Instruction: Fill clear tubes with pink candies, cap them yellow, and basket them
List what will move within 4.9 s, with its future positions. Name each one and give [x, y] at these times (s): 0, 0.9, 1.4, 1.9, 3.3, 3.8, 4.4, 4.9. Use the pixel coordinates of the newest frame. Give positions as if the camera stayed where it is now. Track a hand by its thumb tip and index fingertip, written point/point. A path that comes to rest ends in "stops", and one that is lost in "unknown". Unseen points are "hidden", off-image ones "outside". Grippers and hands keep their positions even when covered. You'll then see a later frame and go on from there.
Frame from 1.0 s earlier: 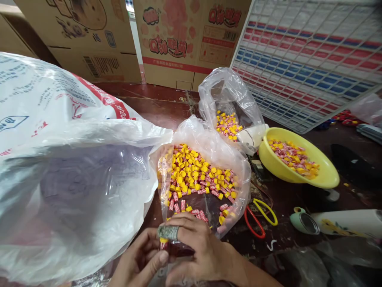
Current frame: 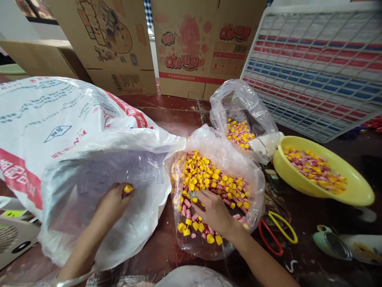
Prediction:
yellow cap with pink candy: [128, 189] [164, 235] [131, 212] [125, 201] hidden hidden hidden hidden
yellow cap with pink candy: hidden [175, 222] [143, 205] [136, 196] hidden hidden hidden hidden
yellow cap with pink candy: hidden hidden hidden [198, 206] [143, 282] hidden hidden hidden
clear plastic tube: [141, 228] [163, 245] hidden hidden hidden hidden hidden hidden
left hand: [136, 190]/[133, 193] [183, 234]/[183, 228] [152, 210]/[148, 209] [152, 198]/[148, 195] unknown
right hand: [193, 202]/[194, 205] [166, 261]/[174, 225] [195, 218]/[190, 205] [198, 200]/[199, 202] outside/[132, 263] [222, 246]/[222, 232] [210, 245]/[206, 218] [200, 237]/[200, 214]

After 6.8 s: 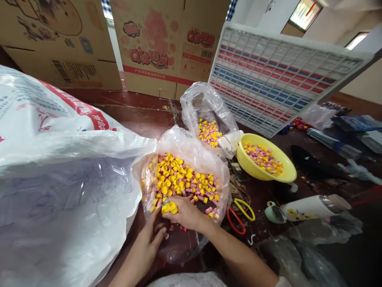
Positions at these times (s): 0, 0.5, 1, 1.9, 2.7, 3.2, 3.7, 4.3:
handful of yellow caps: [170, 208] [224, 124] hidden hidden hidden hidden hidden hidden
handful of pink candies: hidden hidden [176, 218] [179, 228] [179, 229] [195, 206] hidden hidden
right hand: [162, 216]/[166, 211] [213, 119]/[213, 121] [210, 118]/[214, 120] [180, 239]/[178, 221] [177, 232]/[175, 221] [188, 212]/[191, 209] [210, 123]/[213, 126] [219, 209]/[214, 211]

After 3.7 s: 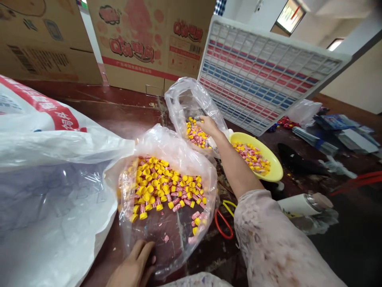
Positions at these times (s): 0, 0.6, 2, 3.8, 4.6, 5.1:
clear plastic bag of yellow-capped pink candies: [167, 194] [167, 194] [167, 194] [153, 194] [157, 205] [158, 205]
handful of pink candies: [195, 226] [195, 226] [183, 233] hidden hidden hidden
left hand: [146, 258]/[156, 246] [166, 238]/[176, 236] [175, 235]/[185, 223] [119, 146]/[127, 134] unknown
right hand: [198, 121]/[200, 124] [206, 213]/[201, 214] [182, 208]/[178, 231] [196, 152]/[193, 147] [171, 166]/[175, 156] [173, 143]/[175, 147]

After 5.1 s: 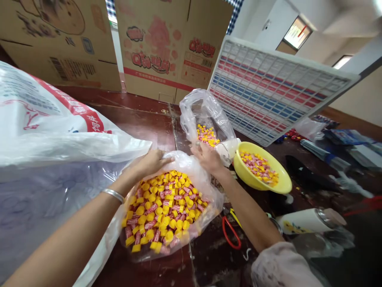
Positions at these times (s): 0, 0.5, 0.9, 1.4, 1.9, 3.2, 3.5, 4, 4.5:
clear plastic bag of yellow-capped pink candies: [168, 207] [170, 210] [175, 222] [162, 220] stops
large white sack of clear tubes: [54, 163] [54, 163] [54, 163] outside outside outside stops
yellow cap with pink candy: hidden hidden hidden hidden hidden hidden hidden [131, 271] [121, 280]
yellow cap with pink candy: hidden hidden hidden hidden hidden hidden hidden [158, 256] [154, 265]
left hand: [174, 159]/[167, 162] [155, 172]/[153, 158] [136, 209]/[140, 190] outside outside [71, 256]/[92, 235] [81, 277]/[80, 251] outside/[135, 273] [135, 278]/[135, 276]
right hand: [189, 149]/[188, 152] [176, 161]/[182, 163] [174, 166]/[178, 167] [124, 164]/[127, 139] [17, 97]/[28, 104] [172, 209]/[174, 214] [160, 224]/[166, 223] [131, 278]/[138, 261] outside/[112, 272]

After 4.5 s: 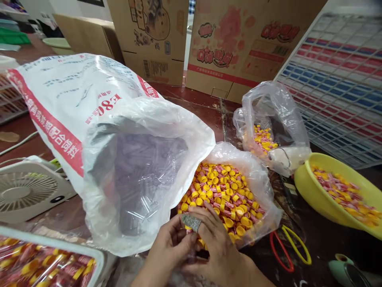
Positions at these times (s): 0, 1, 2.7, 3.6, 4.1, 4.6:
yellow cap with pink candy: [189, 228] [151, 228] hidden hidden hidden hidden
yellow cap with pink candy: [216, 231] [206, 241] hidden hidden hidden hidden
yellow cap with pink candy: hidden hidden hidden [195, 222] [187, 247] [133, 230]
clear plastic tube: [187, 237] [149, 237] hidden hidden hidden hidden
clear plastic tube: hidden hidden hidden hidden [178, 251] [124, 234]
left hand: [200, 232]/[196, 231] [177, 226]/[176, 215] unknown
right hand: [180, 265]/[187, 218] [216, 229]/[225, 242] [204, 210]/[207, 212] [201, 217]/[208, 224] [187, 243]/[201, 248] [228, 209]/[221, 212]

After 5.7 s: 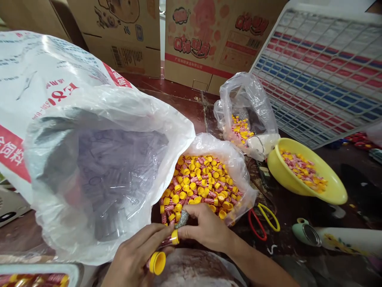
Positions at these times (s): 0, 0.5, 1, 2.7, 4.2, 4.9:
yellow cap with pink candy: hidden hidden hidden [103, 226] [133, 244] [148, 263]
yellow cap with pink candy: hidden hidden hidden hidden [175, 223] [170, 241]
clear plastic tube: hidden hidden hidden hidden [125, 253] [140, 267]
clear plastic tube: hidden hidden hidden hidden [148, 229] [160, 244]
right hand: [174, 234]/[184, 233] [213, 181]/[213, 184] [207, 183]/[209, 188] [198, 198]/[202, 199] [175, 221]/[177, 223] [175, 240]/[179, 229]

